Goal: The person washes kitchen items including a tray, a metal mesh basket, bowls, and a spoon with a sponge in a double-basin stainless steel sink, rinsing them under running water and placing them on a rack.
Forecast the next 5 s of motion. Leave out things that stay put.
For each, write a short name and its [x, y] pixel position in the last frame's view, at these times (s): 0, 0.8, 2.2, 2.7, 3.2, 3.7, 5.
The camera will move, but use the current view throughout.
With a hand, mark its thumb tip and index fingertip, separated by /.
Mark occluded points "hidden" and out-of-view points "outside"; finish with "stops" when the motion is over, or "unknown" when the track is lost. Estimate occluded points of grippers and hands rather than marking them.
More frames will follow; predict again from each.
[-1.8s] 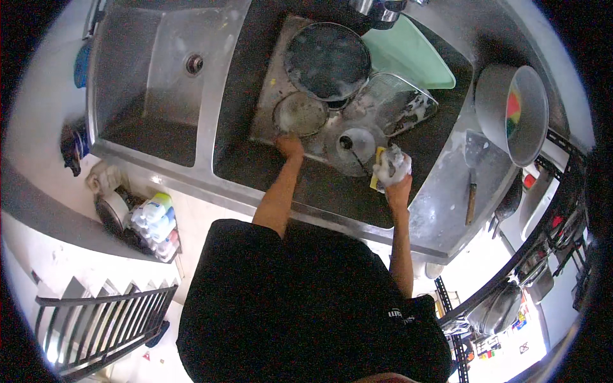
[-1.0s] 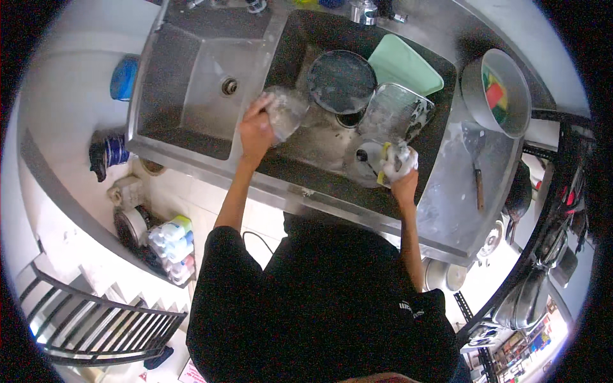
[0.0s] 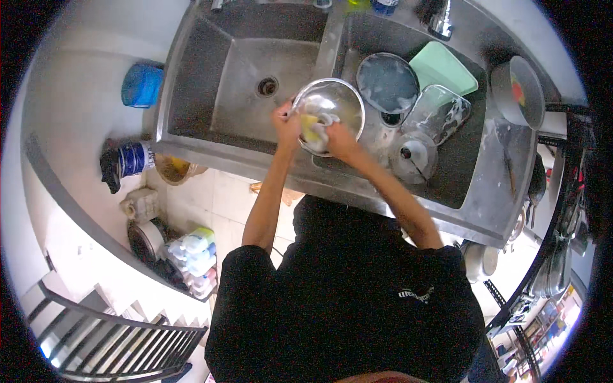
small steel bowl: [330, 115] [320, 109] [375, 137] [422, 151] stops
metal pot with black interior: [388, 83] [388, 83] [388, 83] [388, 83] [380, 86] [379, 89] [364, 88]
soapy yellow sponge: [315, 129] [321, 100] [367, 144] [411, 161] [415, 154] [406, 129] [390, 93]
left hand: [304, 103]/[307, 100] [301, 95]/[303, 93] [356, 121]/[352, 124] [361, 112]/[356, 114] [358, 112]/[354, 114] [373, 123]/[375, 123] [356, 124]/[349, 125]
right hand: [325, 139]/[326, 134] [326, 109]/[326, 106] [353, 158]/[369, 135] [405, 169]/[410, 165] [412, 162]/[415, 154] [402, 127]/[406, 119] [382, 98]/[397, 93]

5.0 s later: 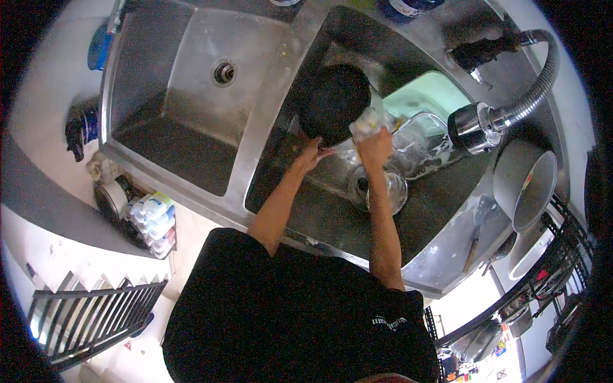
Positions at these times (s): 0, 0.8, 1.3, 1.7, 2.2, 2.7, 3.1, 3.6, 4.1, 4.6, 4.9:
metal pot with black interior: [337, 105] [353, 133] [357, 167] [279, 235] [237, 208] [224, 206] [233, 189] [262, 193] [255, 198] [226, 198] [232, 202]
soapy yellow sponge: [367, 124] [344, 144] [421, 232] [411, 259] [267, 135] [245, 185] [241, 179] [288, 171] [293, 183] [274, 162] [270, 118]
left hand: [320, 139]/[313, 133] [314, 172]/[320, 173] [318, 184]/[316, 159] [239, 198]/[221, 165] [204, 173]/[195, 147] [201, 174]/[199, 147] [209, 161]/[206, 139] [228, 157]/[228, 135] [221, 159]/[224, 135] [199, 151]/[197, 138] [199, 146]/[206, 137]
right hand: [355, 129]/[376, 126] [336, 151]/[357, 135] [433, 228]/[437, 215] [419, 275]/[438, 252] [267, 147]/[273, 134] [250, 191]/[250, 185] [247, 197]/[246, 184] [293, 180]/[296, 177] [291, 196]/[289, 186] [272, 179]/[271, 160] [254, 113]/[268, 105]

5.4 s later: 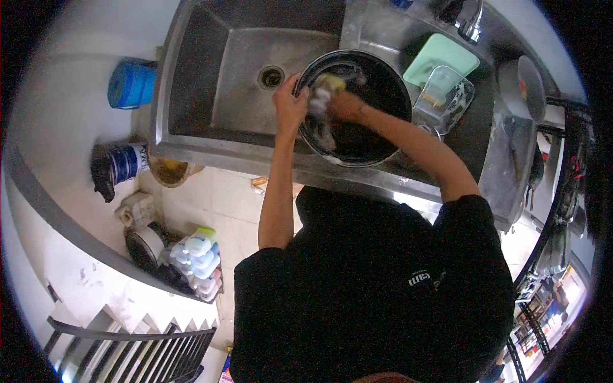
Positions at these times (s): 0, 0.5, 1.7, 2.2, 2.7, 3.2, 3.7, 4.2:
metal pot with black interior: [352, 108] [359, 108] [361, 114] [377, 107] [377, 101] [362, 100] [364, 97] [362, 106]
soapy yellow sponge: [327, 90] [333, 137] [339, 93] [345, 134] [359, 123] [344, 117] [347, 131] [316, 112]
left hand: [303, 88]/[301, 76] [306, 98]/[303, 79] [318, 89]/[322, 70] [342, 85]/[347, 61] [336, 81]/[341, 58] [318, 83]/[313, 67] [322, 71]/[314, 62] [310, 73]/[315, 73]
right hand: [334, 113]/[325, 108] [321, 142]/[318, 135] [344, 105]/[333, 102] [334, 135]/[337, 117] [368, 137]/[364, 128] [345, 121]/[340, 113] [351, 132]/[343, 122] [314, 98]/[309, 97]

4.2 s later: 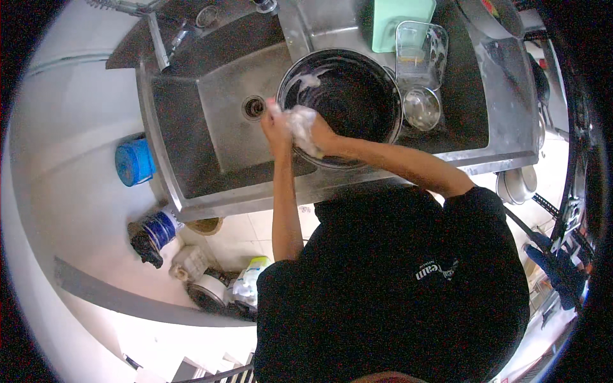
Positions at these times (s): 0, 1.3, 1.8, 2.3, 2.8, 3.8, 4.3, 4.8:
metal pot with black interior: [340, 108] [343, 92] [365, 114] [405, 90] [443, 80] [389, 77] [373, 78] [384, 57]
soapy yellow sponge: [303, 129] [375, 78] [358, 69] [381, 85] [403, 102] [484, 2] stops
left hand: [277, 101]/[282, 97] [295, 85]/[294, 60] [318, 98]/[322, 74] [389, 103]/[404, 69] [410, 93]/[418, 52] [360, 79]/[350, 60] [343, 71]/[333, 61] [356, 57]/[348, 38]
right hand: [291, 122]/[288, 121] [363, 99]/[358, 87] [370, 88]/[358, 82] [346, 128]/[343, 111] [414, 112]/[410, 105] outside outside outside

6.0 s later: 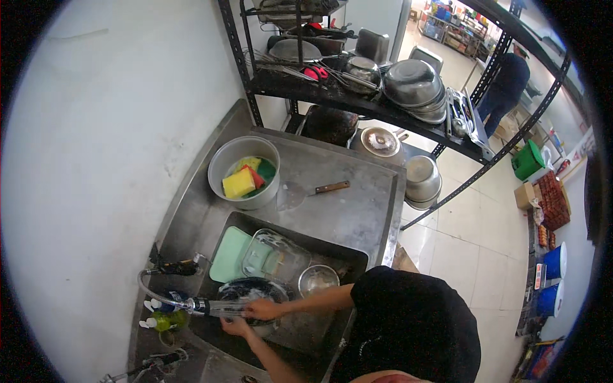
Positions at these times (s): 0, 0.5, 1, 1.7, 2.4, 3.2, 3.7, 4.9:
metal pot with black interior: [253, 300] [259, 313] [258, 310] [255, 307] [244, 312] [242, 315] [239, 315] [246, 298]
left hand: [231, 311]/[222, 310] [237, 298]/[237, 295] [224, 327]/[230, 321] [246, 336]/[250, 328] [235, 334]/[237, 326] [238, 341]/[240, 331] [234, 340]/[235, 331] [227, 287]/[224, 287]
right hand: [249, 318]/[243, 310] [248, 303]/[252, 301] [239, 279]/[240, 278] [258, 272]/[257, 277] [264, 321]/[248, 323] [254, 314]/[243, 298] [255, 312]/[249, 298] [262, 275]/[257, 267]

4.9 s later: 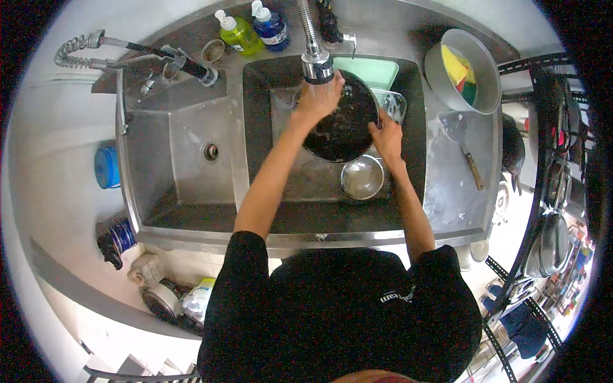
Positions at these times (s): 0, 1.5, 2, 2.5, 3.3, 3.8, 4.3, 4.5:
small steel bowl: [362, 177] [362, 177] [362, 177] [362, 177] [369, 185] [367, 167] [323, 136] [317, 124]
metal pot with black interior: [337, 117] [326, 124] [312, 140] [303, 147] [308, 148] stops
left hand: [334, 87]/[328, 83] [305, 122]/[312, 95] [284, 146]/[279, 127] [291, 169]/[280, 165] [349, 114]/[346, 100] [348, 185]/[350, 172] [309, 129]/[308, 135] [296, 117]/[306, 120]
right hand: [367, 123]/[373, 113] [314, 146]/[315, 132] [303, 179]/[303, 165] [318, 130]/[315, 129] [378, 190]/[393, 192] [392, 171]/[395, 166] [342, 109]/[346, 111] [313, 117]/[315, 104]

